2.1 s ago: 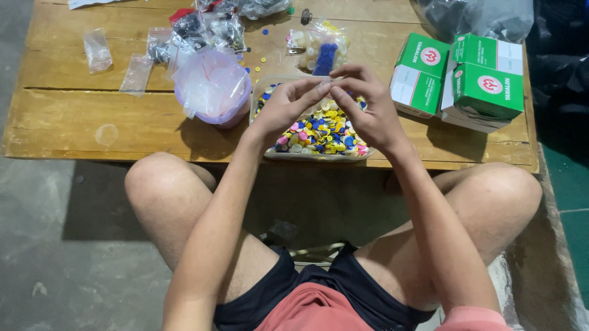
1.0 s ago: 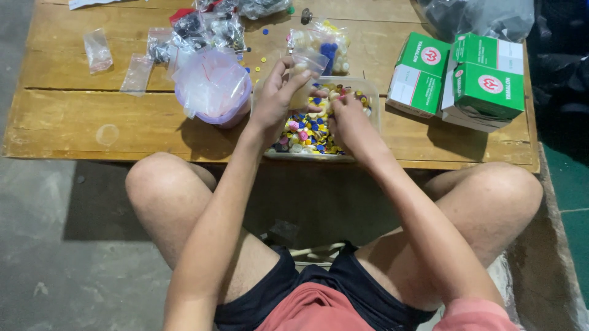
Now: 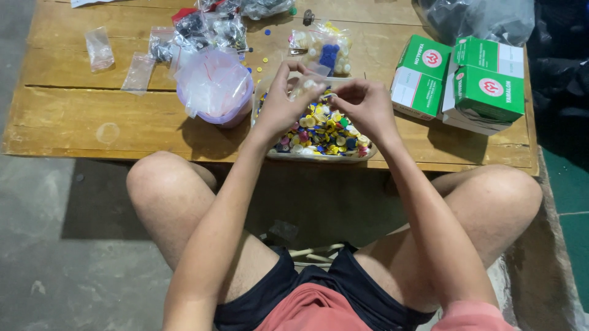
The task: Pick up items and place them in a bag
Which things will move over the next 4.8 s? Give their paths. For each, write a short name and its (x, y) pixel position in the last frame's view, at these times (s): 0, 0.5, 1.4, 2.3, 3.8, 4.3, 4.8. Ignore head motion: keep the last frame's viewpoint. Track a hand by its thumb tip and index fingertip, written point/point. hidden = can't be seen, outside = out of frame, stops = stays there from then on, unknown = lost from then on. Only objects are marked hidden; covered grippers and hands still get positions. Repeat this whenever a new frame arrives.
small clear zip bag of cream buttons: (306, 85) (311, 85) (329, 92) (319, 101) (328, 92) (324, 92) (306, 85)
left hand: (323, 86)/(308, 70) (324, 88)/(311, 68) (340, 91)/(340, 77) (325, 79)/(346, 85) (328, 98)/(335, 83) (322, 95)/(336, 79) (321, 82)/(327, 75)
right hand: (327, 101)/(330, 94) (338, 86)/(334, 76) (347, 73)/(349, 61) (336, 92)/(327, 85) (354, 74)/(346, 72) (354, 79)/(350, 71) (347, 129)/(352, 123)

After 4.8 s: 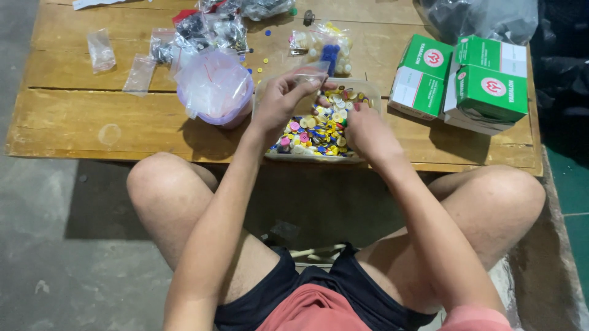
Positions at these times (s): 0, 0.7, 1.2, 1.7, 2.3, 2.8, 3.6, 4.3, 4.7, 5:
small clear zip bag of cream buttons: (307, 85) (298, 82) (299, 83) (300, 85) (298, 87) (301, 88) (296, 86) (298, 87) (301, 89) (302, 95)
left hand: (322, 82)/(328, 74) (288, 55)/(314, 52) (290, 56)/(314, 52) (294, 58)/(313, 55) (295, 59)/(314, 54) (298, 61)/(318, 57) (289, 59)/(305, 68) (291, 60)/(309, 71) (294, 62)/(309, 70) (301, 66)/(313, 75)
right hand: (349, 129)/(354, 122) (333, 122)/(333, 123) (313, 117)/(311, 113) (319, 131)/(316, 118) (311, 128)/(311, 123) (307, 137)/(302, 139) (315, 130)/(321, 126) (319, 123)/(318, 109) (307, 127)/(308, 127) (320, 103)/(319, 102)

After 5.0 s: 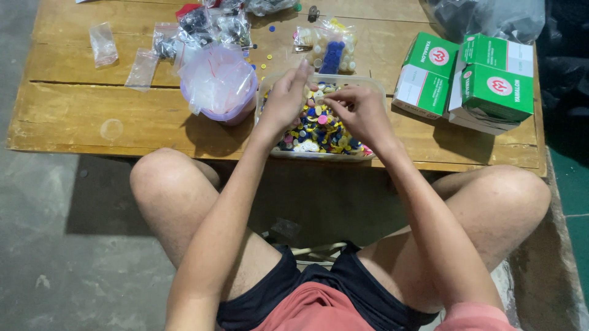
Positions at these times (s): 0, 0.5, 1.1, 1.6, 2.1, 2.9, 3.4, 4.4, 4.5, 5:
small clear zip bag of cream buttons: (305, 92) (322, 87) (319, 85) (300, 72) (301, 74) (318, 87) (323, 92) stops
left hand: (305, 62)/(316, 72) (331, 78)/(329, 80) (337, 85)/(328, 69) (314, 65)/(311, 63) (318, 69)/(314, 68) (340, 96)/(322, 69) (340, 107)/(333, 76) (341, 101)/(333, 72) stops
right hand: (323, 100)/(322, 99) (345, 81)/(342, 71) (350, 76)/(343, 69) (301, 150)/(307, 143) (302, 151)/(305, 149) (353, 77)/(350, 77) (338, 87)/(341, 82) (338, 88)/(337, 75) (339, 87)/(335, 72) (328, 97)/(327, 90)

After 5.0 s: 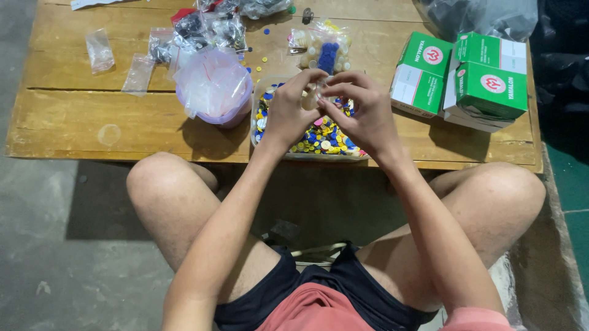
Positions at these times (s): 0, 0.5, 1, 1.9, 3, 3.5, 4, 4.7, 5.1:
small clear zip bag of cream buttons: (315, 95) (325, 95) (339, 78) (350, 57) stops
small empty clear zip bag: hidden hidden hidden hidden (315, 95) (336, 98) (341, 119) (324, 111) (320, 109)
left hand: (332, 101)/(328, 75) (338, 103)/(332, 82) (321, 78)/(309, 49) (249, 76)/(233, 64) (311, 78)/(316, 78) (301, 62)/(328, 80) (331, 94)/(330, 80) (328, 103)/(333, 96) (323, 92)/(330, 102)
right hand: (321, 98)/(320, 91) (337, 91)/(337, 90) (352, 64)/(353, 56) (354, 19)/(352, 22) (328, 89)/(330, 84) (333, 83)/(334, 77) (326, 93)/(327, 78) (332, 97)/(327, 92) (327, 100)/(315, 83)

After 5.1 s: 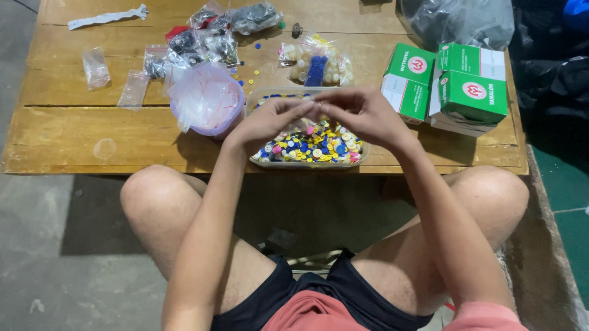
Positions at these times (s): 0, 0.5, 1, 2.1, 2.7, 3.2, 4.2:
small empty clear zip bag: (313, 118) (290, 103) (300, 114) (309, 112) (309, 111) (308, 106) (309, 74)
left hand: (316, 102)/(323, 111) (309, 109)/(294, 87) (311, 129)/(306, 105) (328, 127)/(319, 98) (325, 124)/(318, 95) (312, 91)/(313, 91) (294, 75)/(297, 62)
right hand: (320, 109)/(308, 93) (319, 145)/(320, 141) (313, 142)/(313, 139) (324, 104)/(322, 90) (329, 107)/(312, 91) (331, 123)/(327, 115) (330, 87)/(319, 89)

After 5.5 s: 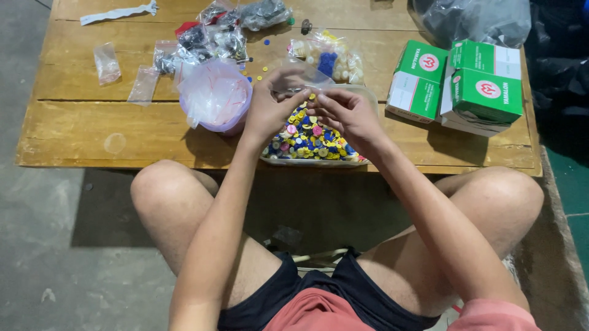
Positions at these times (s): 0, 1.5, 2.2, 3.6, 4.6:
small empty clear zip bag: (302, 81) (307, 105) (310, 103) (303, 106) (309, 106)
left hand: (311, 88)/(302, 63) (324, 121)/(321, 89) (326, 114)/(317, 92) (319, 99)/(305, 84) (324, 121)/(318, 87)
right hand: (317, 98)/(314, 93) (318, 96)/(316, 106) (326, 98)/(322, 107) (307, 143)/(307, 146) (327, 99)/(328, 93)

